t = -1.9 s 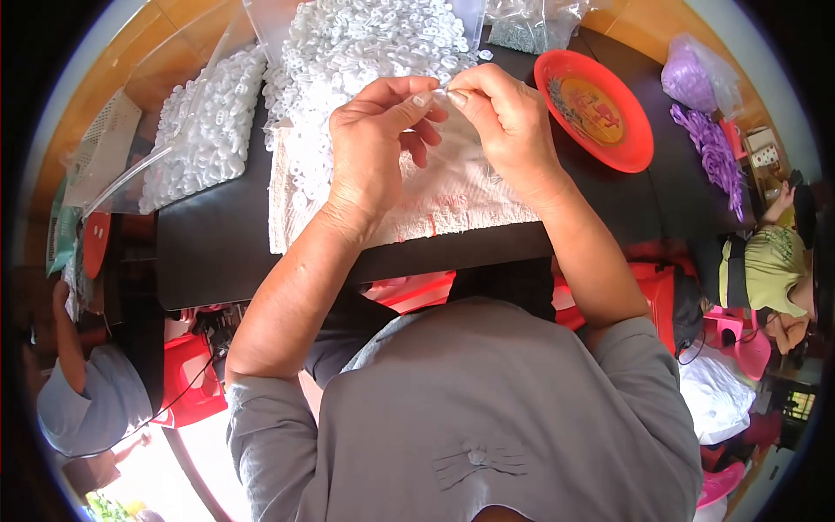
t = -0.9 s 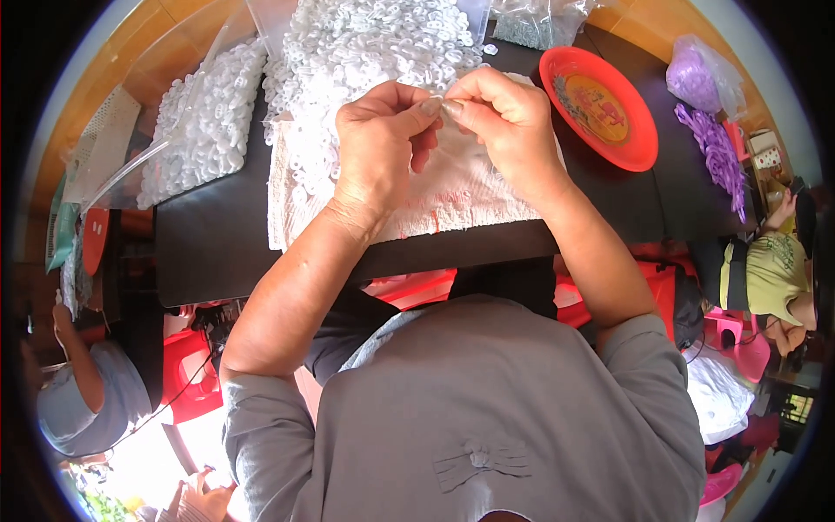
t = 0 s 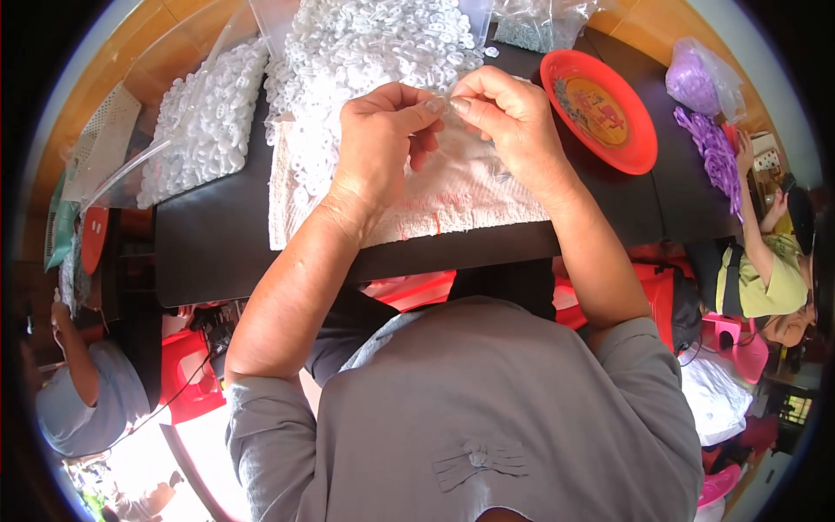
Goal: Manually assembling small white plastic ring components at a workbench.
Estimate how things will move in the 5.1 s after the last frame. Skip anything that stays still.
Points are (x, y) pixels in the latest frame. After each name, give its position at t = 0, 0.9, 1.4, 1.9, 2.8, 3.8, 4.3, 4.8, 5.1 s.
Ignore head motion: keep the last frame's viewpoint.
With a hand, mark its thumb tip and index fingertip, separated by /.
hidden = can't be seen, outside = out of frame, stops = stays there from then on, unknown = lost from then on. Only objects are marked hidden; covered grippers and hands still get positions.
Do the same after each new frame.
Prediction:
left hand: (436, 101)/(439, 107) (437, 101)/(440, 108) (429, 97)/(435, 101) (430, 93)/(439, 96) (272, 78)/(288, 77) (245, 75)/(260, 79) (256, 72)/(273, 79) (268, 86)/(284, 83) (313, 90)/(322, 91)
right hand: (458, 102)/(459, 105) (460, 102)/(465, 102) (462, 91)/(471, 91) (453, 109)/(456, 107) (403, 151)/(395, 148) (327, 182)/(327, 180) (315, 188)/(314, 184) (376, 185)/(376, 176) (461, 151)/(443, 146)

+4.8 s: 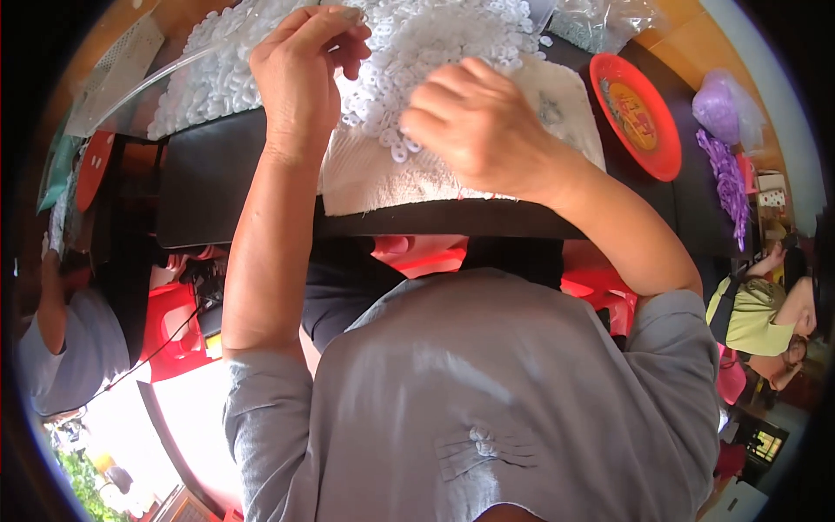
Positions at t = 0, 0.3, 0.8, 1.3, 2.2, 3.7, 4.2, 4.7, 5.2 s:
small white plastic ring: hidden hidden hidden hidden hidden (489, 80) (484, 76) outside hidden
small white plastic ring: hidden (483, 128) (480, 130) (508, 143) (494, 39) (485, 65) (481, 66) outside hidden
left hand: (340, 14)/(355, 16) (388, 28)/(395, 32) (403, 42)/(409, 45) (411, 45)/(414, 48) (455, 38)/(455, 45) (496, 82)/(489, 57) (501, 83)/(479, 63) outside (387, 38)/(392, 22)
right hand: (432, 137)/(434, 128) (515, 122)/(498, 114) (496, 120)/(501, 114) (522, 149)/(516, 136) (499, 39)/(492, 39) (499, 59)/(493, 80) (496, 61)/(491, 87) (535, 92)/(538, 93) (553, 138)/(556, 136)

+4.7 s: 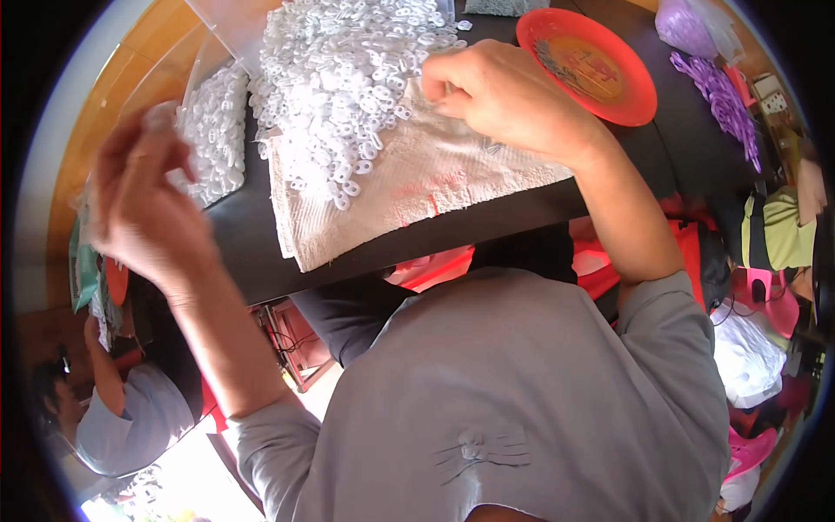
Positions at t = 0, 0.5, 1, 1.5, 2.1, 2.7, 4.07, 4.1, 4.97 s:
left hand: (156, 119)/(149, 113) (270, 126)/(265, 112) (446, 156)/(444, 143) (446, 122)/(451, 129) (408, 127)/(417, 133) (400, 140)/(410, 152) (363, 146)/(366, 138) (364, 147)/(366, 139) (393, 111)/(391, 111)
right hand: (437, 95)/(442, 93) (486, 127)/(487, 124) (495, 119)/(491, 118) (471, 116)/(477, 110) (442, 118)/(446, 113) (468, 123)/(470, 119) (388, 103)/(383, 99) (390, 98)/(385, 94) (409, 66)/(404, 64)

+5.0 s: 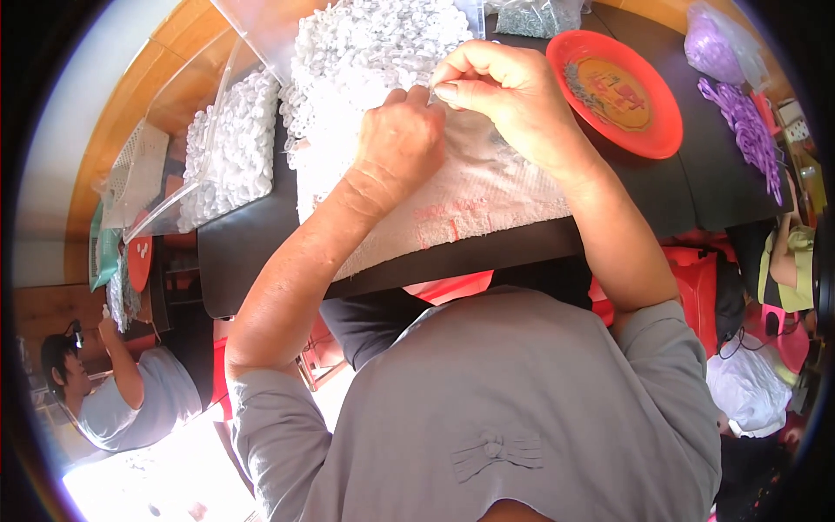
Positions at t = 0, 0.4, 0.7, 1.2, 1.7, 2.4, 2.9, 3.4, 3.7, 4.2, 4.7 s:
small white plastic ring: hidden (426, 106) (415, 111) (416, 115) (417, 115) (413, 119) (415, 117) (406, 124) (413, 121) (415, 122) (375, 103)
left hand: (430, 129)/(428, 128) (420, 105)/(418, 110) (410, 115)/(416, 115) (408, 117)/(418, 120) (410, 118)/(416, 121) (409, 123)/(414, 123) (411, 124)/(413, 126) (407, 124)/(408, 129) (409, 122)/(410, 127) (415, 124)/(416, 129) (370, 105)/(376, 108)
right hand: (449, 91)/(444, 87) (443, 90)/(441, 91) (428, 105)/(431, 109) (433, 103)/(437, 106) (433, 107)/(437, 104) (427, 115)/(427, 115) (432, 112)/(434, 114) (418, 119)/(418, 122) (428, 102)/(427, 103) (428, 114)/(428, 114) (423, 116)/(420, 108)

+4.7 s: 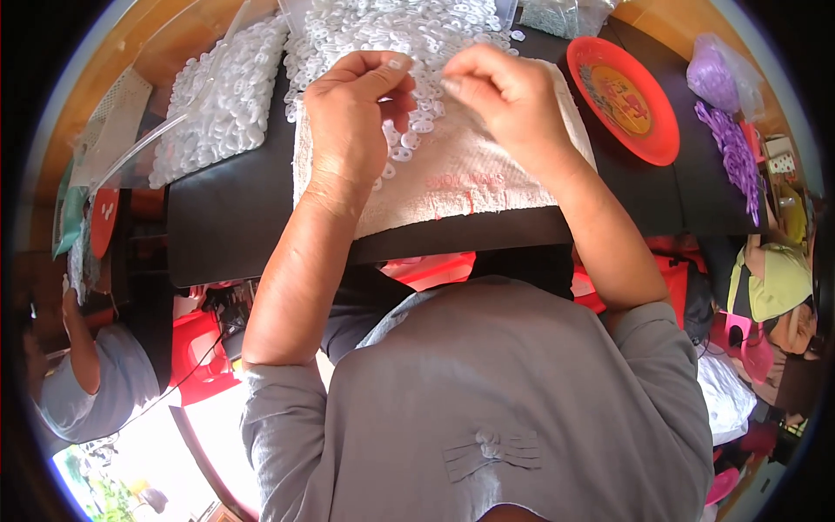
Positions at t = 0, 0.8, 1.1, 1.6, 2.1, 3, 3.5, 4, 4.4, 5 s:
small white plastic ring: (406, 60) hidden hidden hidden hidden hidden (446, 82) (461, 103) (454, 105) (411, 75)
small white plastic ring: hidden hidden hidden hidden hidden (450, 66) (445, 68) (456, 88) (450, 97) (409, 71)
left hand: (401, 60)/(405, 66) (380, 54)/(381, 60) (384, 56)/(389, 61) (387, 57)/(388, 63) (398, 62)/(403, 67) (420, 74)/(423, 79) (437, 79)/(435, 71) (464, 106)/(454, 75) (467, 114)/(449, 91) (409, 76)/(398, 58)
right hand: (453, 83)/(451, 75) (461, 128)/(451, 129) (462, 109)/(460, 107) (440, 128)/(451, 124) (469, 152)/(464, 144) (460, 59)/(452, 74) (461, 63)/(454, 77) (467, 75)/(466, 101) (459, 87)/(458, 113) (469, 47)/(475, 68)

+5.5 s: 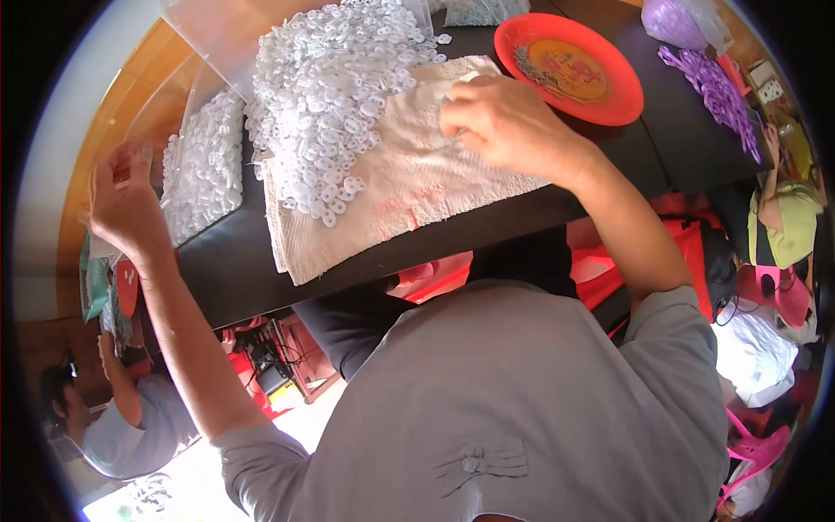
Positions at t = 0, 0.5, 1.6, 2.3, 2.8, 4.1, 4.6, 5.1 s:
left hand: (147, 147)/(139, 147) (386, 160)/(388, 158) (368, 130)/(366, 120) (386, 132)/(388, 124) (382, 132)/(388, 125) (363, 111)/(367, 108) (363, 114)/(369, 110) (361, 119)/(361, 120)
right hand: (468, 132)/(461, 126) (442, 145)/(443, 139) (387, 84)/(392, 81) (394, 80)/(402, 79) (395, 79)/(402, 76) (384, 96)/(388, 98) (382, 101)/(386, 104) (374, 115)/(374, 115)

